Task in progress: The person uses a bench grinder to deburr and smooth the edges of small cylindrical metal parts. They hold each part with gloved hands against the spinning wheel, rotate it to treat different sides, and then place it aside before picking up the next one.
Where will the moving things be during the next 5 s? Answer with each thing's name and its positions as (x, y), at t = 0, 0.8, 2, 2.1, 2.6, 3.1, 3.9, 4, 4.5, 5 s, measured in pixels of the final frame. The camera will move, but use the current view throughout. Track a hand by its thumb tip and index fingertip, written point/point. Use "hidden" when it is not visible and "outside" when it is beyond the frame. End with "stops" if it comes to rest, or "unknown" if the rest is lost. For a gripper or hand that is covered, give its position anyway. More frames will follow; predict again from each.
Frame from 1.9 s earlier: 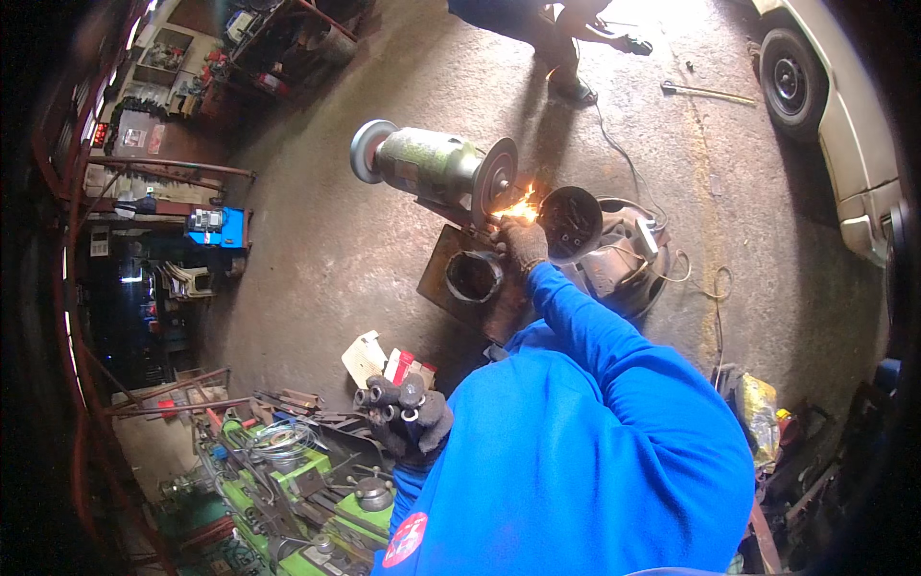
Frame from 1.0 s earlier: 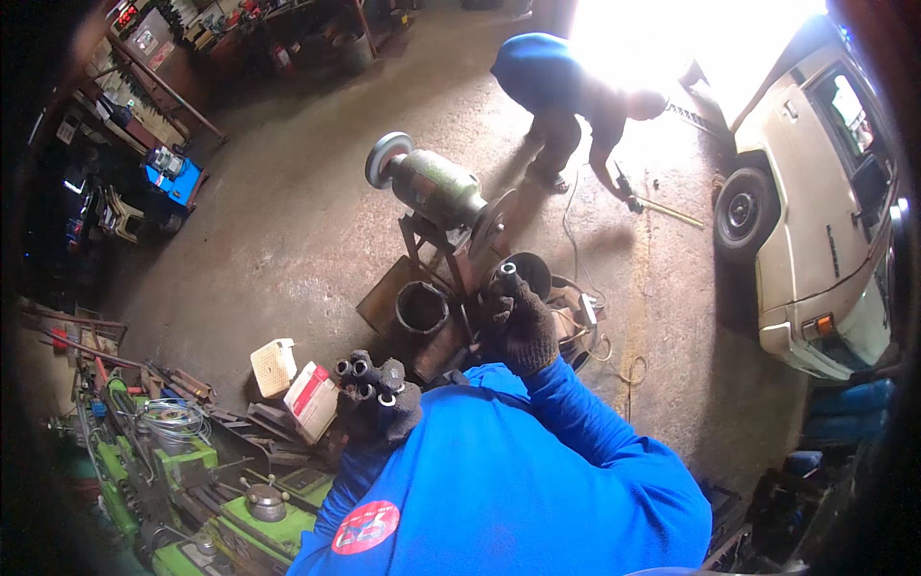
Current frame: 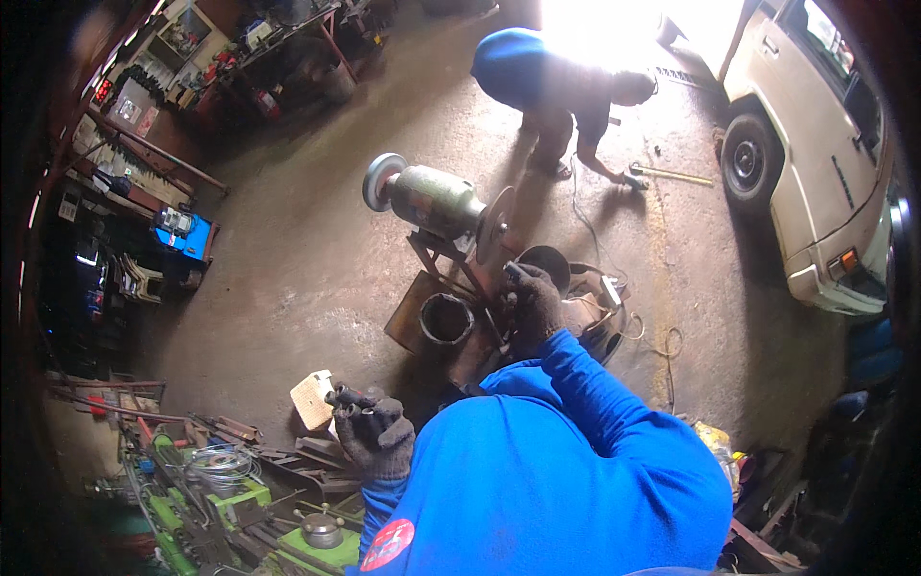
short steel tube: (514, 271) (484, 266) stops
bunch of short steel tubes: (355, 402) (408, 386) (405, 384) (402, 387) stops
left hand: (334, 414)/(336, 391) (382, 401)/(384, 376) (381, 401)/(386, 378) (375, 402)/(378, 374) (374, 403)/(376, 378) stops
right hand: (513, 279)/(508, 268) (491, 269)/(485, 267) (485, 265)/(481, 265) (485, 267)/(481, 265) (486, 267)/(483, 259) (488, 265)/(487, 257) (488, 266)/(483, 259) (488, 266)/(486, 254) (484, 268)/(481, 262) (485, 259)/(480, 259)

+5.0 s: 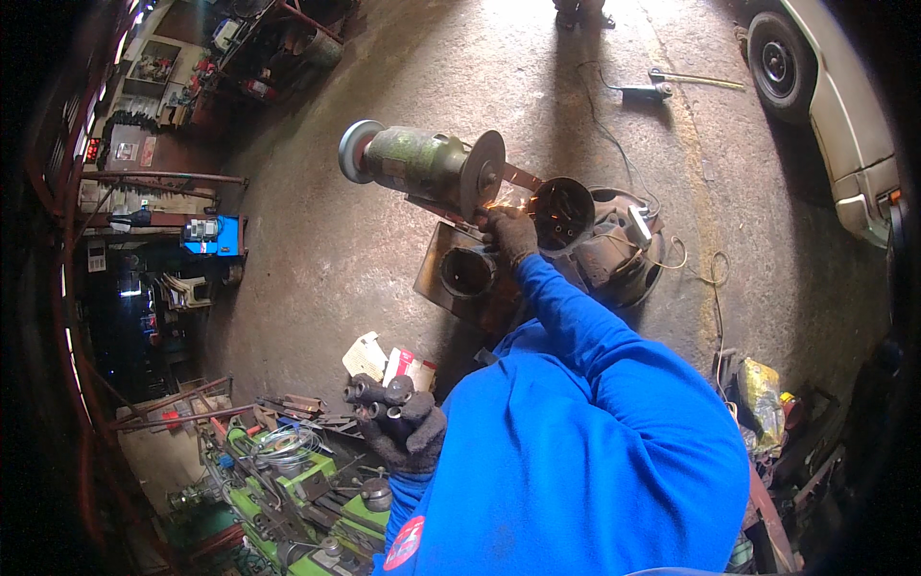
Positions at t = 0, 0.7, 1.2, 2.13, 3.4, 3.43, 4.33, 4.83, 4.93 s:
short steel tube: (486, 213) (489, 210) (488, 211) (494, 219) (506, 242) (506, 242) (502, 221) (496, 209) (496, 209)
left hand: (357, 414)/(351, 390) (356, 413)/(350, 389) (359, 415)/(351, 394) (357, 412)/(355, 385) (347, 404)/(343, 384) stops
right hand: (487, 211)/(484, 210) (493, 213)/(488, 206) (491, 216)/(487, 206) (500, 236)/(492, 219) (519, 245)/(503, 239) (519, 245)/(503, 239) (508, 235)/(502, 219) (502, 215)/(499, 204) (500, 216)/(499, 205)

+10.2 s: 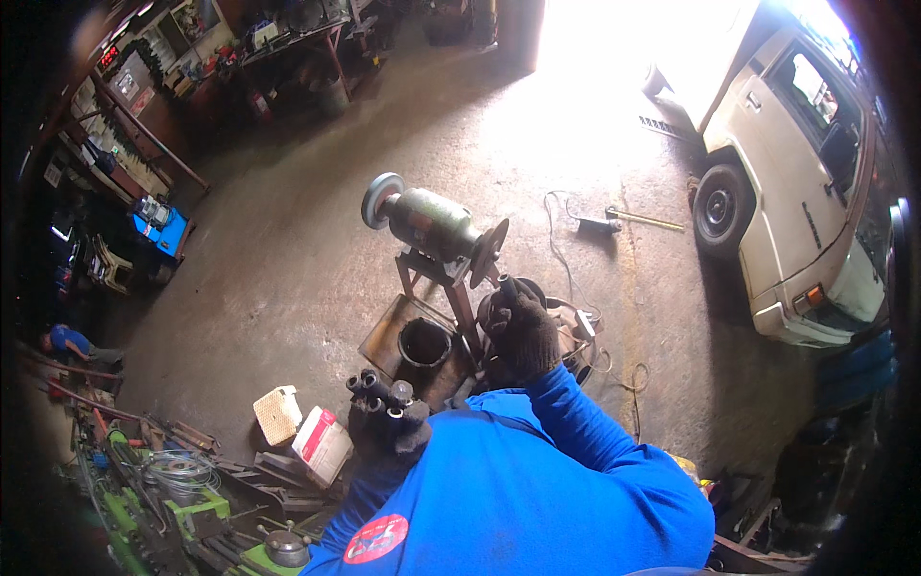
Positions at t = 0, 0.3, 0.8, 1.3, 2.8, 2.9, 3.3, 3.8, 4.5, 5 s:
short steel tube: (508, 288) (494, 291) (485, 292) (481, 288) stops
bunch of short steel tubes: (380, 395) (361, 400) (356, 399) (366, 387) (416, 376) (418, 375) (418, 371) stops
left hand: (352, 392)/(361, 379) (340, 397)/(349, 387) (336, 400)/(345, 386) (336, 392)/(366, 378) (390, 385)/(396, 363) stops
right hand: (498, 314)/(498, 292) (482, 322)/(486, 285) (488, 301)/(483, 286) (484, 294)/(483, 284) (474, 294)/(471, 287) stops

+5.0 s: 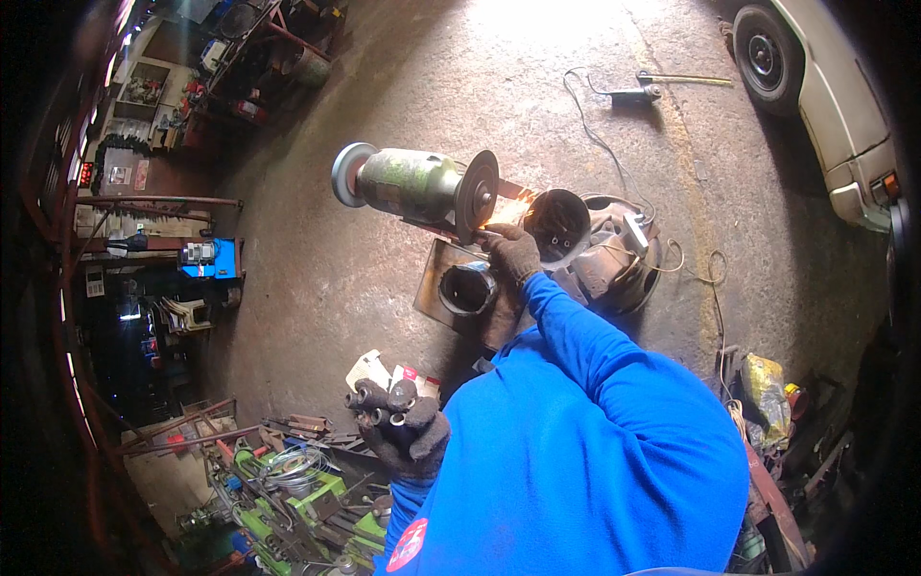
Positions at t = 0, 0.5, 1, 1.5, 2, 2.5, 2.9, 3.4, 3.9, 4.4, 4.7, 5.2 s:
right hand: (485, 241)/(482, 232) (491, 231)/(485, 236) (489, 246)/(488, 235) (489, 235)/(484, 232) (484, 240)/(480, 232) (491, 271)/(483, 252) (498, 256)/(485, 235) (499, 254)/(493, 242) (490, 247)/(494, 240) (489, 235)/(487, 231) (485, 232)/(484, 229) (494, 238)/(490, 230)

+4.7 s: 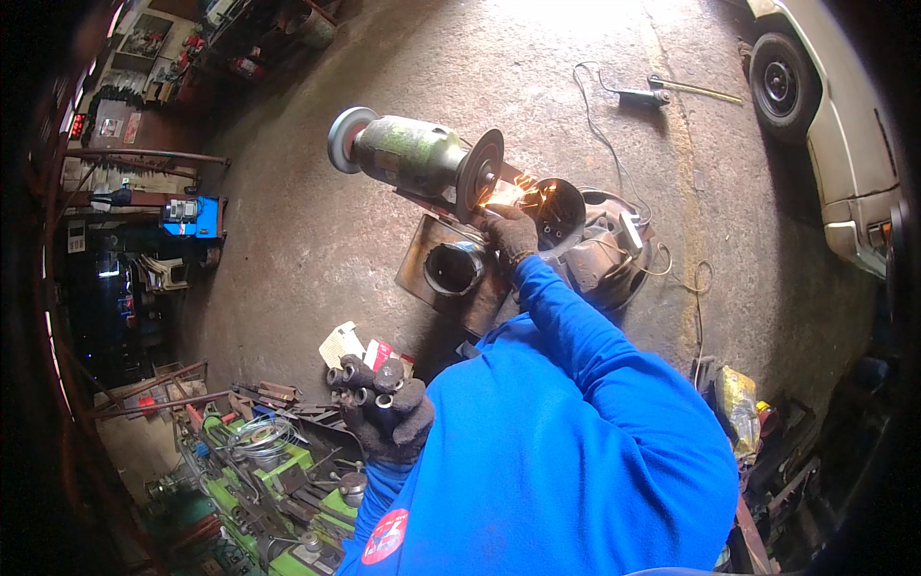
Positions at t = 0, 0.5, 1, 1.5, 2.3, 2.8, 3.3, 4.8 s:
short steel tube: (486, 213) (486, 216) (502, 235) (486, 246) (495, 252) (498, 221) (483, 218) (484, 223)
bunch of short steel tubes: (366, 380) (369, 384) (356, 388) (339, 405) (345, 408) (347, 383) (363, 359) (367, 374)
left hand: (337, 398)/(339, 370) (342, 400)/(343, 373) (337, 392)/(337, 373) (320, 400)/(317, 399) (329, 405)/(326, 402) (323, 394)/(327, 367) (340, 373)/(341, 350) (344, 390)/(342, 365)
right hand: (483, 213)/(482, 210) (493, 220)/(489, 211) (511, 253)/(499, 231) (477, 282)/(480, 242) (488, 280)/(487, 254) (503, 229)/(497, 217) (494, 218)/(487, 222) (484, 228)/(482, 217)

